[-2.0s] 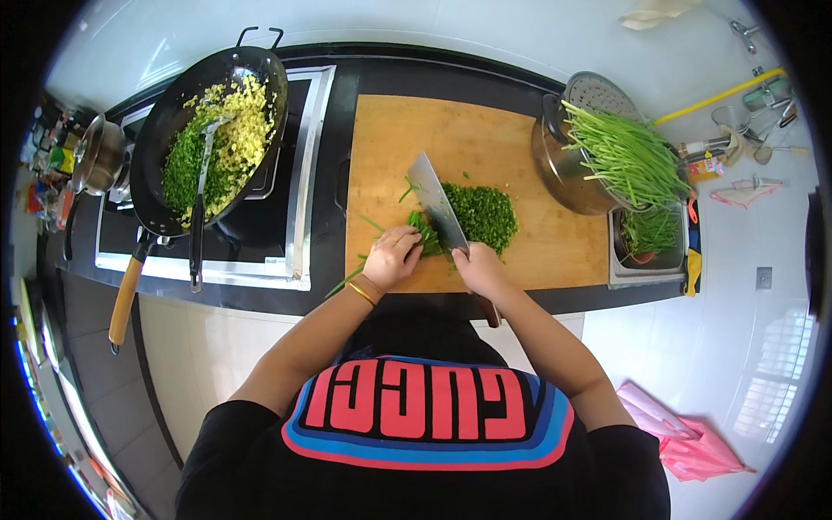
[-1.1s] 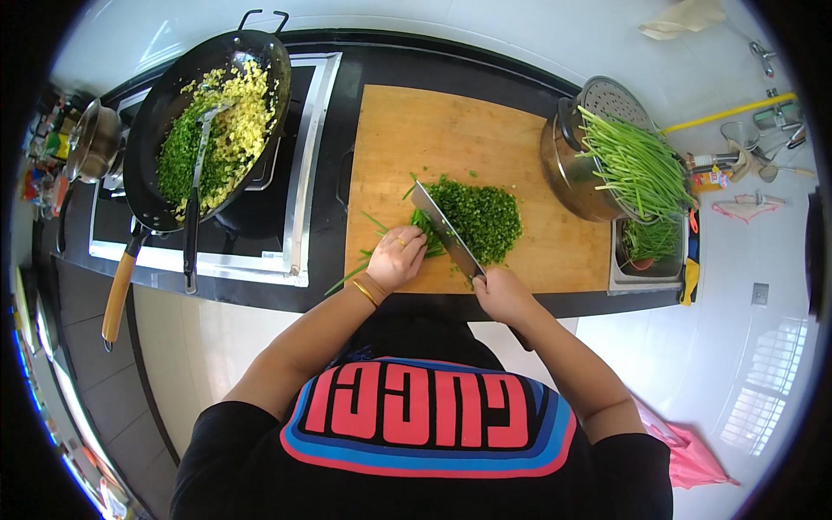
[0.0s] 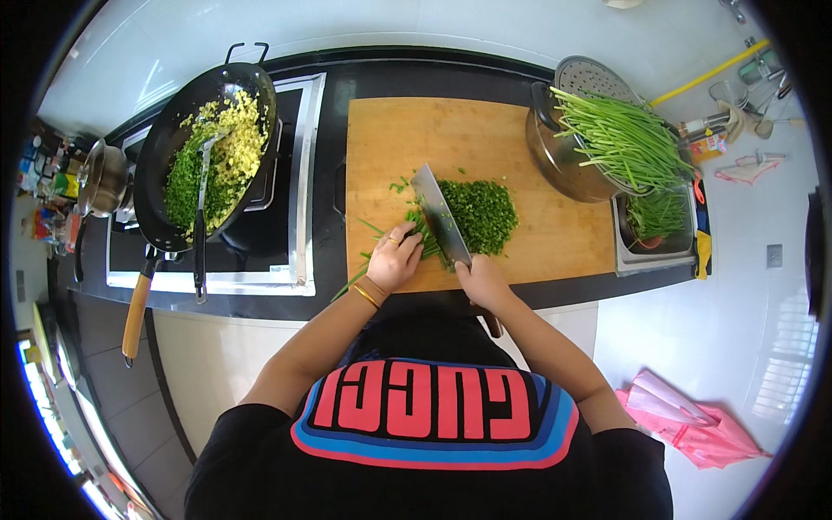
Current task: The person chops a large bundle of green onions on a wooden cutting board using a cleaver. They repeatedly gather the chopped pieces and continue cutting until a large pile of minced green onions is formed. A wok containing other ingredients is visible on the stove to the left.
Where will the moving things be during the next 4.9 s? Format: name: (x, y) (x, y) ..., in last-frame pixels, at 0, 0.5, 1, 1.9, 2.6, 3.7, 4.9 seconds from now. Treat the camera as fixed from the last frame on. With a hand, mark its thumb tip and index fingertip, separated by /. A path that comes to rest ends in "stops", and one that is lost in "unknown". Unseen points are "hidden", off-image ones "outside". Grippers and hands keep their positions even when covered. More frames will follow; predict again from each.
steel cleaver: (442, 218) (445, 232) (435, 222) (444, 214) (420, 208) (452, 191) (443, 226)
left hand: (418, 244)/(419, 235) (420, 243)/(419, 236) (421, 244)/(422, 236) (422, 242)/(422, 237) (421, 244)/(423, 238) (436, 262)/(424, 241) (422, 253)/(423, 239)
right hand: (457, 264)/(463, 273) (472, 279)/(484, 290) (459, 267)/(468, 278) (471, 263)/(479, 273) (446, 256)/(455, 265) (460, 241)/(462, 250) (465, 273)/(474, 281)

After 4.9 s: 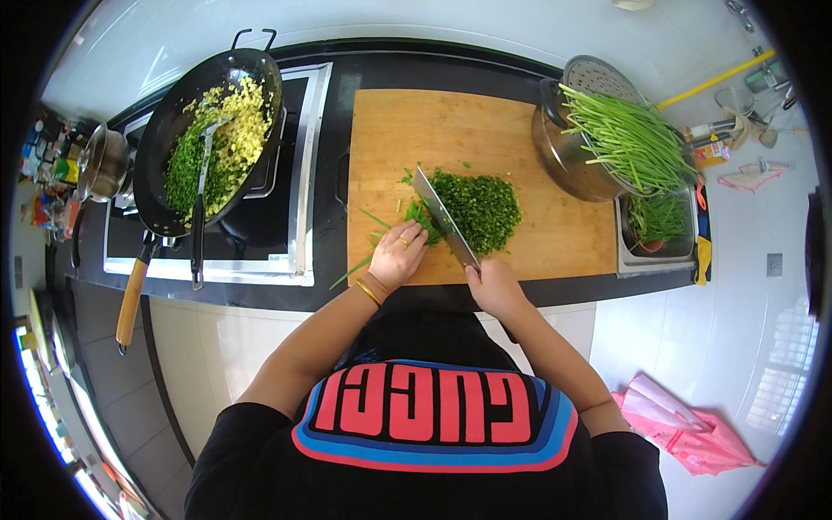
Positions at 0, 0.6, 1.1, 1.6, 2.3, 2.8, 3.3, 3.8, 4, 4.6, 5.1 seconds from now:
steel cleaver: (446, 220) (441, 227) (414, 214) (433, 192) (400, 197) (443, 207) (435, 229) (412, 210) (419, 224) (435, 200) (436, 229)
right hand: (467, 268)/(475, 276) (473, 273)/(483, 283) (452, 261)/(455, 261) (456, 238)/(466, 250) (435, 244)/(441, 248) (463, 260)/(471, 269) (468, 278)/(477, 287) (448, 261)/(453, 268) (453, 271)/(458, 276) (454, 246)/(461, 257) (466, 273)/(478, 283)

